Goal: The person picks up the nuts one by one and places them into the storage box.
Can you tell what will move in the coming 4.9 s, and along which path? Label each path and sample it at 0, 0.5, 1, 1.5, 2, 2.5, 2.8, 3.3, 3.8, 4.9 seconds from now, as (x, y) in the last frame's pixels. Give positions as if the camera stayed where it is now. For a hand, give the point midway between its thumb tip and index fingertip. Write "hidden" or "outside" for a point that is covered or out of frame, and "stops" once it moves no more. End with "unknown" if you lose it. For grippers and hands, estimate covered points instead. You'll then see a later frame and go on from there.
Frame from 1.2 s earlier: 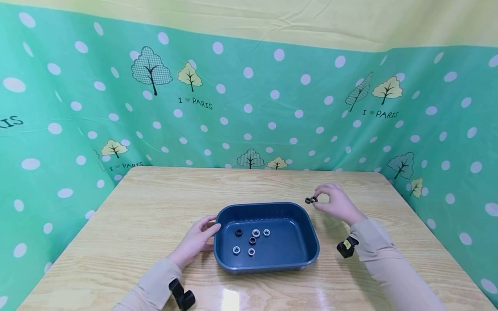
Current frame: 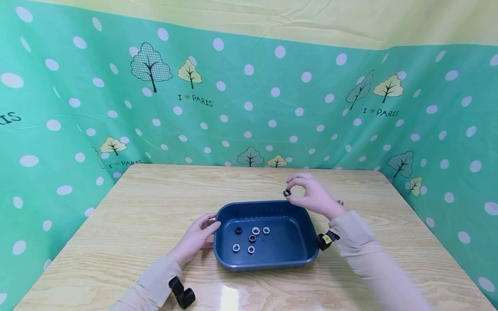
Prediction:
black hex nut: (287, 193) (270, 197) (262, 206) (257, 220) (255, 226) (256, 234) (258, 236) (259, 242) (261, 245) (262, 245)
right hand: (286, 196) (267, 201) (258, 211) (254, 224) (252, 230) (255, 237) (257, 241) (257, 245) stops

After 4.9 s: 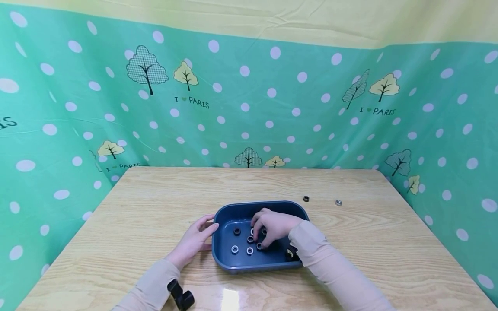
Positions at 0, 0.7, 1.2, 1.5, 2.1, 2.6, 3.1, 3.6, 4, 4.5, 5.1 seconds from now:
right hand: (256, 248) (251, 231) (257, 224) (271, 216) (298, 206) (308, 204) (308, 202) stops

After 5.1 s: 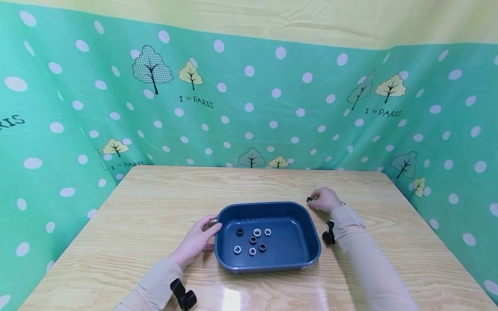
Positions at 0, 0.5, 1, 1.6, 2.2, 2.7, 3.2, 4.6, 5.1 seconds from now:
black hex nut: (309, 200) (309, 200) (309, 200) (312, 197) (311, 194) (313, 189) (311, 185) (266, 203) (262, 219)
right hand: (308, 203) (308, 202) (308, 203) (310, 200) (309, 197) (311, 192) (309, 188) (262, 207) (258, 224)

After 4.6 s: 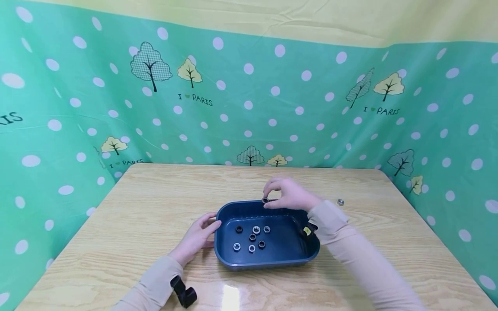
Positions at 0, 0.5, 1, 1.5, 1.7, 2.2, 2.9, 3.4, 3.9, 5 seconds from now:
black hex nut: (265, 200) (261, 217) (264, 225) (268, 233) (268, 235) (270, 239) stops
right hand: (261, 205) (257, 222) (262, 231) (266, 239) (266, 240) (268, 244) (269, 245) (269, 245) (270, 245) (264, 233)

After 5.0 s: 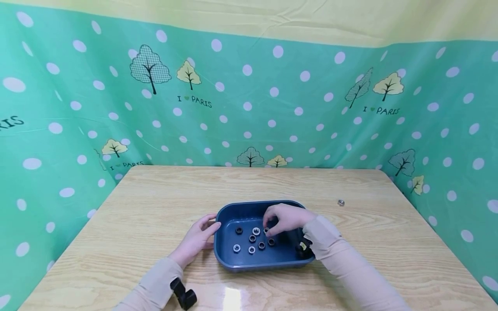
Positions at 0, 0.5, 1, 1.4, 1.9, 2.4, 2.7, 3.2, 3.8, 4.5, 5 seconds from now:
right hand: (264, 234) (270, 223) (287, 212) (301, 208) (323, 214) (340, 222) (346, 217) (343, 206) stops

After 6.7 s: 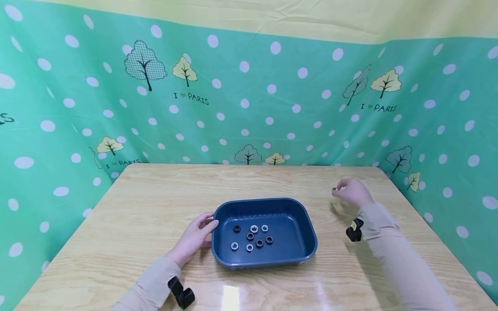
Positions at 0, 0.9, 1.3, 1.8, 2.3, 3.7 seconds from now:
silver hex nut: (335, 189) (315, 181) (303, 179) (285, 181) (261, 193) (237, 229)
right hand: (335, 193) (315, 184) (303, 182) (284, 184) (259, 197) (235, 234)

